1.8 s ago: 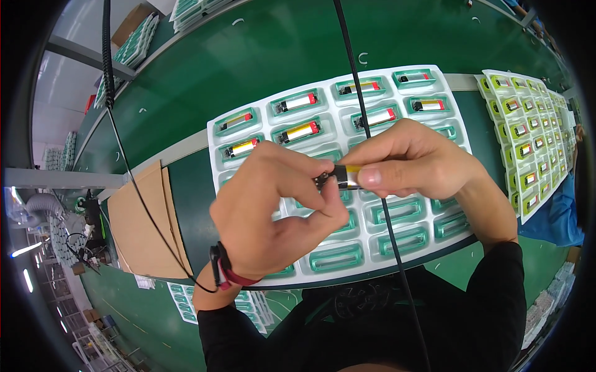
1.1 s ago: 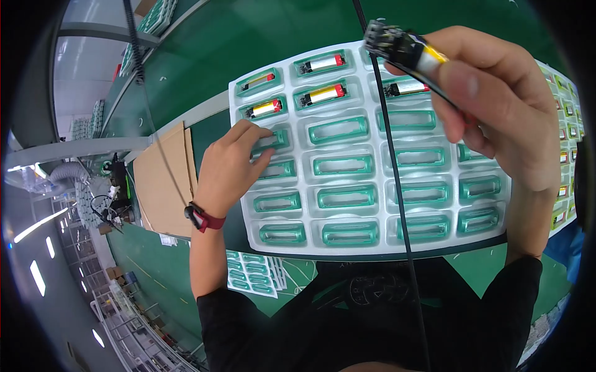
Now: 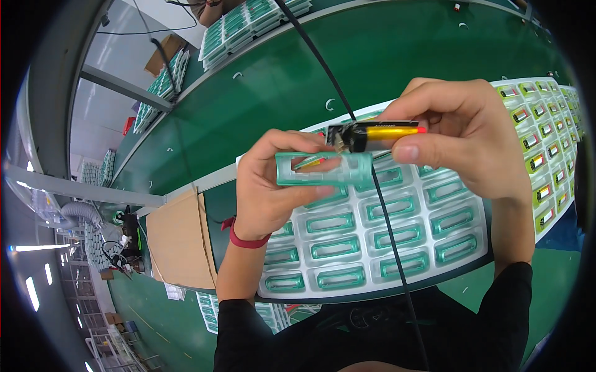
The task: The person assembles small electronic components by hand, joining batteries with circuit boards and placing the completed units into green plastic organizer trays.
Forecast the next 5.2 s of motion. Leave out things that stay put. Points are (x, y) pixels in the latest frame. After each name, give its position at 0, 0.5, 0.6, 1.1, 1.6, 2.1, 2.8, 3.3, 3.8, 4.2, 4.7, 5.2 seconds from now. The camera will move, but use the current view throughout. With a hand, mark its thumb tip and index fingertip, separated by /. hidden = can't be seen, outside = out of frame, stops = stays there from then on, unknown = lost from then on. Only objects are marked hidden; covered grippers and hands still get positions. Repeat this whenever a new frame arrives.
battery with circuit board: (374, 136) (339, 169) (337, 169) (332, 161) (324, 159) (323, 161) hidden hidden hidden (308, 181) (267, 201) (270, 211)
green plastic casing: (323, 169) (326, 171) (325, 171) (329, 163) (320, 162) (321, 163) (333, 160) (331, 164) (328, 175) (310, 187) (264, 202) (265, 214)
left hand: (323, 191)/(313, 140) (336, 185)/(324, 154) (337, 185)/(325, 156) (337, 181)/(321, 155) (331, 176)/(307, 161) (327, 179)/(298, 154) (320, 173)/(320, 146) (317, 178)/(319, 149) (313, 181)/(315, 135) (310, 191)/(271, 172) (249, 206)/(245, 197) (247, 214)/(246, 206)
right hand: (396, 159)/(380, 124) (363, 179)/(353, 154) (361, 180)/(352, 153) (347, 172)/(362, 143) (342, 160)/(360, 137) (333, 168)/(338, 126) (348, 167)/(350, 147) (342, 167)/(336, 152) (359, 180)/(346, 152) (358, 186)/(346, 173) (435, 85)/(433, 61) (519, 54)/(519, 52)

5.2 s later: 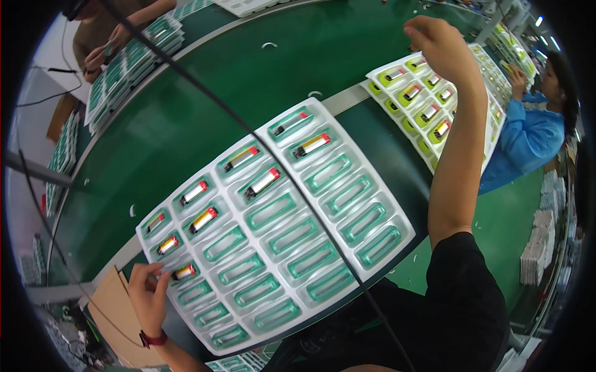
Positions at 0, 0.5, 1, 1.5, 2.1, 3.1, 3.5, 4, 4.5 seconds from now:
battery with circuit board: hidden hidden hidden hidden (227, 193) (212, 206) (213, 235) (204, 235) (211, 242)
green plastic casing: (224, 244) (224, 244) (224, 244) (232, 237) (185, 252) (182, 258) (180, 241) (167, 260) hidden
left hand: (167, 279)/(162, 272) (160, 266)/(158, 264) (156, 266)/(153, 261) (223, 260)/(214, 246) (166, 257)/(169, 243) (179, 272)/(156, 235) (191, 267)/(160, 244) (174, 263)/(159, 239) (190, 272)/(186, 267)
right hand: (405, 33)/(405, 30) (427, 59)/(430, 56) (416, 37)/(417, 32) (384, 22)/(380, 22) (259, 211)/(218, 186) (222, 217)/(204, 201) (223, 220)/(209, 212) (223, 223)/(208, 208) (219, 218)/(217, 221)

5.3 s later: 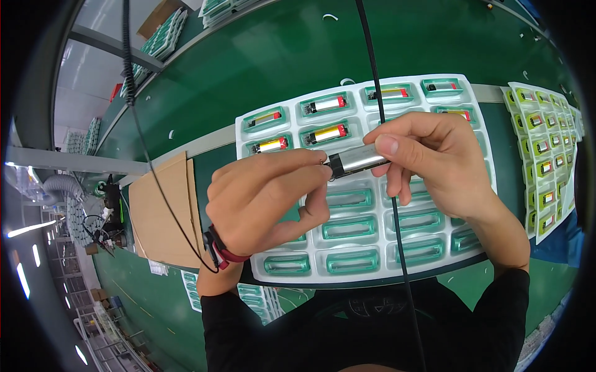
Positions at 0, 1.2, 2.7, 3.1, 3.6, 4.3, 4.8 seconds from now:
battery with circuit board: (359, 159) (364, 166) (358, 147) (359, 155) (366, 142) (344, 156) (347, 156)
green plastic casing: hidden (279, 210) (259, 140) (285, 152) (332, 153) (340, 155) (345, 156)
left hand: (307, 177)/(315, 168) (316, 189)/(327, 171) (270, 156)/(250, 107) (302, 185)/(270, 119) (334, 185)/(308, 132) (354, 185)/(319, 148) (353, 183)/(324, 157)
right hand: (381, 143)/(369, 146) (379, 136)/(373, 146) (383, 167)/(389, 139) (390, 173)/(405, 154) (386, 165)/(398, 111) (370, 161)/(372, 139) (361, 163)/(373, 123)

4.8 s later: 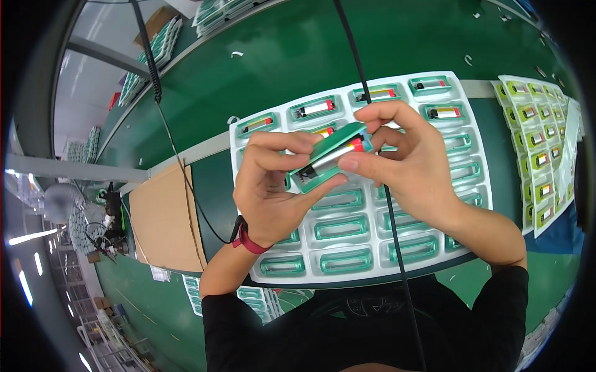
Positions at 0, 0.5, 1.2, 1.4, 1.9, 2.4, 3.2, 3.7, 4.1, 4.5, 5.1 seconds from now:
battery with circuit board: (332, 157) (328, 156) hidden hidden hidden (327, 174) (327, 131) (333, 128) (325, 151) (324, 162) (326, 162)
green plastic casing: (330, 157) (328, 154) (339, 144) (336, 152) (337, 168) (328, 182) (324, 134) (335, 129) (325, 152) (324, 163) (326, 163)
left hand: (340, 183)/(308, 159) (338, 175)/(303, 162) (314, 160)/(304, 120) (313, 163)/(307, 129) (310, 173)/(316, 132) (294, 183)/(262, 183) (305, 136)/(293, 121) (279, 138)/(301, 118) (307, 157)/(305, 141) (305, 164)/(305, 156) (314, 162)/(310, 144)
right hand: (346, 163)/(356, 124) (346, 149)/(360, 144) (356, 156)/(357, 126) (352, 158)/(354, 132) (368, 165)/(359, 139) (376, 167)/(381, 150) (352, 144)/(348, 129) (360, 140)/(347, 104) (374, 154)/(373, 127) (386, 157)/(393, 142) (438, 141)/(426, 106)

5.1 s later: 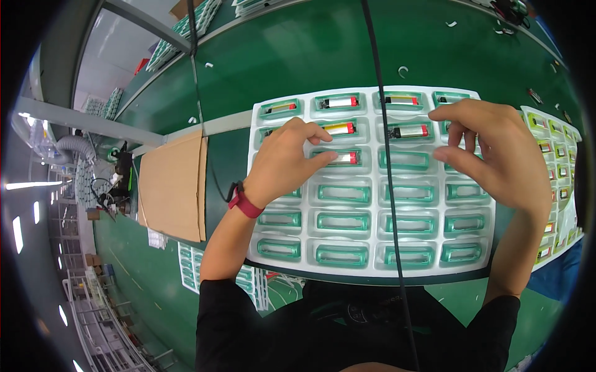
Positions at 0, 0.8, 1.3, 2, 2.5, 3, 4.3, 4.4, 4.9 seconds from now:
battery with circuit board: hidden (525, 92) (513, 55) (477, 126) (450, 133) (408, 166) (379, 175) (372, 161) (389, 135)
green plastic casing: (405, 160) (405, 160) (405, 160) (399, 149) (285, 110) (320, 180) (330, 199) (324, 190) (336, 116)
left hand: (327, 155)/(326, 138) (234, 134)/(234, 122) (239, 133)/(239, 122) (381, 163)/(393, 140) (312, 139)/(302, 110) (342, 154)/(352, 138) (359, 185)/(353, 177) (355, 171)/(346, 163) (331, 156)/(342, 105)
right hand: (447, 152)/(441, 118) (529, 100)/(529, 95) (515, 49)/(503, 43) (480, 139)/(462, 112) (438, 138)/(438, 120) (411, 158)/(381, 157) (382, 175)/(368, 188) (382, 160)/(370, 172) (411, 139)/(391, 121)

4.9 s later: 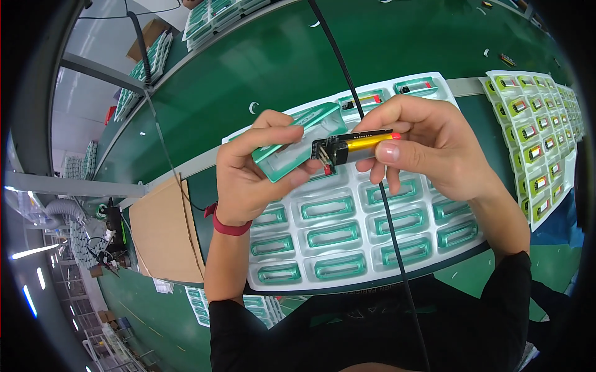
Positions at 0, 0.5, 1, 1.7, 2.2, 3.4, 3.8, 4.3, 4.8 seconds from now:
battery with circuit board: (356, 148) (356, 163) (339, 153) (333, 161) hidden hidden hidden (335, 165) (346, 179)
green plastic casing: (298, 142) (265, 111) (303, 157) (323, 159) (336, 149) (337, 147) (338, 153) (339, 175) (347, 184)
left hand: (304, 180)/(303, 128) (254, 153)/(274, 86) (325, 166)/(307, 135) (344, 169)/(331, 143) (324, 161)/(311, 127) (319, 163)/(309, 133) (327, 164)/(317, 136) (320, 175)/(285, 153) (307, 188)/(296, 197)
right hand: (379, 148)/(356, 132) (373, 166)/(362, 147) (359, 152)/(354, 130) (343, 168)/(355, 137) (363, 152)/(369, 122) (347, 152)/(349, 141) (353, 161)/(354, 144) (378, 173)/(384, 156) (381, 176)/(392, 158)

